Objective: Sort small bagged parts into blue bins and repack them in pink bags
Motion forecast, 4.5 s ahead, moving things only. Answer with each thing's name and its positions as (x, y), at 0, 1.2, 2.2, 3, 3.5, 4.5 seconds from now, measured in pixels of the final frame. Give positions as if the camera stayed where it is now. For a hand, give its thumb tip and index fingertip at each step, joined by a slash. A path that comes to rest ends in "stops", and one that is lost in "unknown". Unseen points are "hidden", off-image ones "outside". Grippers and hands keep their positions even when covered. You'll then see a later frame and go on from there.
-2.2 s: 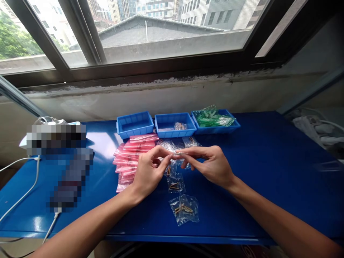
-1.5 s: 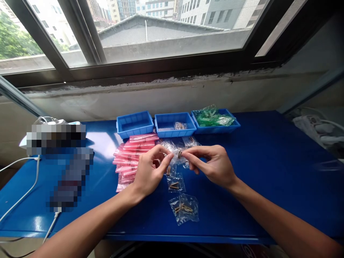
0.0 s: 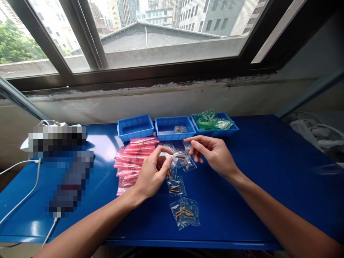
small clear bag of brass parts: hidden (177, 157) (180, 159) (178, 160) (179, 160) (180, 130)
left hand: (175, 157)/(173, 158) (177, 158)/(173, 164) (172, 158)/(174, 153) (177, 157)/(172, 162) (171, 158)/(172, 157) (175, 159)/(176, 169)
right hand: (189, 141)/(183, 141) (181, 155)/(177, 155) (185, 157)/(178, 149) (182, 156)/(182, 165) (183, 158)/(177, 154) (194, 145)/(189, 138)

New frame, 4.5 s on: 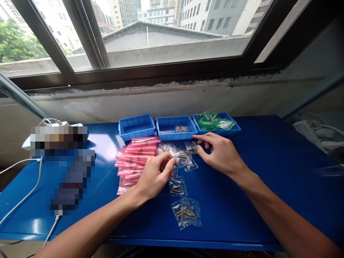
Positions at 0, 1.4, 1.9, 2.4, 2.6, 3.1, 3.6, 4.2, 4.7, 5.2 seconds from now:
small clear bag of brass parts: (191, 148) (178, 157) (179, 155) (179, 157) (179, 157) (178, 159) (186, 132) (178, 129) stops
small clear bag of brass parts: hidden hidden hidden hidden hidden hidden hidden (191, 152) (192, 150) (179, 159)
left hand: (177, 158)/(178, 169) (176, 157)/(173, 162) (172, 157)/(175, 151) (176, 156)/(174, 159) (178, 156)/(174, 161) (173, 156)/(175, 154) (176, 155)/(176, 160) (176, 159)/(178, 165) (177, 158)/(176, 159) (179, 158)/(174, 165)
right hand: (196, 145)/(190, 138) (182, 155)/(178, 156) (185, 158)/(180, 150) (184, 157)/(180, 162) (183, 157)/(182, 166) (184, 157)/(176, 151) (189, 140)/(182, 140) (189, 154)/(186, 148) (192, 143)/(189, 143) (180, 160)/(176, 159)

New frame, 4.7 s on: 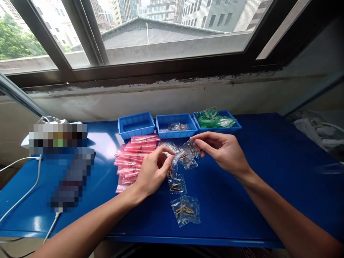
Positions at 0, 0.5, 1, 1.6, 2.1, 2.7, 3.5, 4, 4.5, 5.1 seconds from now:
small clear bag of brass parts: (192, 148) (178, 157) (178, 158) (179, 155) (179, 156) (179, 156) (184, 131) (177, 127) (177, 127) hidden
left hand: (176, 156)/(176, 158) (179, 157)/(174, 164) (181, 156)/(174, 163) (173, 156)/(176, 153) (178, 155)/(172, 162) (177, 154)/(174, 156) (175, 152)/(173, 162) (176, 156)/(175, 167) (176, 156)/(176, 169) (179, 159)/(177, 157)
right hand: (192, 141)/(189, 142) (180, 158)/(176, 157) (179, 159)/(176, 159) (184, 156)/(178, 151) (181, 156)/(184, 163) (180, 158)/(180, 160) (187, 141)/(181, 140) (191, 144)/(188, 140) (191, 151)/(192, 143) (185, 150)/(189, 150)

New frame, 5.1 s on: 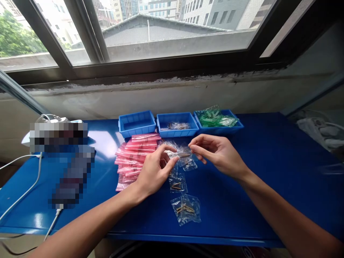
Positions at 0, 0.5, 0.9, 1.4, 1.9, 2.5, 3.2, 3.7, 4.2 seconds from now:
small clear bag of brass parts: (184, 152) (179, 155) (179, 155) (178, 156) (181, 156) (179, 154) (178, 152) (178, 125) (178, 125)
left hand: (180, 158)/(178, 156) (180, 159)/(174, 167) (179, 157)/(174, 162) (176, 155)/(176, 154) (174, 155)/(178, 151) (180, 154)/(174, 156) (177, 152)/(174, 160) (177, 153)/(177, 160) (177, 155)/(177, 161)
right hand: (187, 149)/(190, 149) (182, 155)/(181, 157) (181, 156)/(181, 160) (183, 155)/(177, 151) (187, 154)/(179, 147) (182, 154)/(181, 161) (183, 150)/(183, 157) (190, 142)/(186, 138) (187, 148)/(193, 150)

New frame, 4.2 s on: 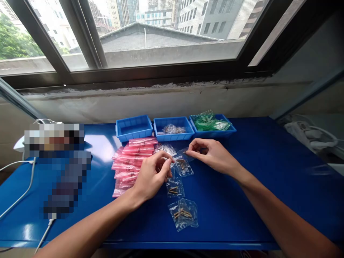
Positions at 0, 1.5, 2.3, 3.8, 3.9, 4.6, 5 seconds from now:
small clear bag of brass parts: (182, 154) (178, 159) (176, 161) (176, 127) stops
small clear bag of brass parts: hidden hidden hidden (180, 163) (180, 163) (175, 158) (175, 159)
left hand: (174, 159)/(174, 165) (169, 159)/(175, 155) (177, 159)/(171, 165) (173, 159)/(174, 170) (173, 160)/(174, 171) (178, 162)/(173, 155) (175, 158)/(171, 165)
right hand: (184, 152)/(189, 154) (182, 158)/(176, 153) (179, 158)/(181, 167) (181, 157)/(180, 152) (180, 162)/(180, 153) (178, 163)/(181, 159) (178, 160)/(177, 162)

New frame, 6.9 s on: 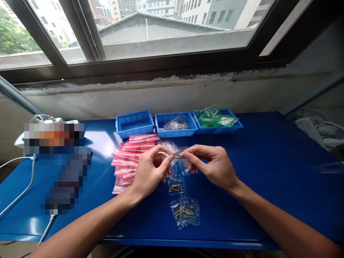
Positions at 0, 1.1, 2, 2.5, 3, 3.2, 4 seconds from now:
small clear bag of brass parts: (177, 156) (179, 132) (177, 124) stops
small clear bag of brass parts: (187, 166) (187, 166) (187, 166) (189, 157) (177, 155) stops
left hand: (177, 155)/(173, 158) (176, 156)/(176, 165) (178, 159)/(178, 169) (178, 159)/(177, 161) (178, 157)/(174, 163) (177, 156)/(173, 161) (176, 155)/(174, 156)
right hand: (182, 154)/(181, 160) (189, 140)/(182, 134) (186, 167)/(185, 158) (185, 163)/(185, 155) (179, 157)/(179, 162) (179, 156)/(178, 159) (184, 156)/(176, 154)

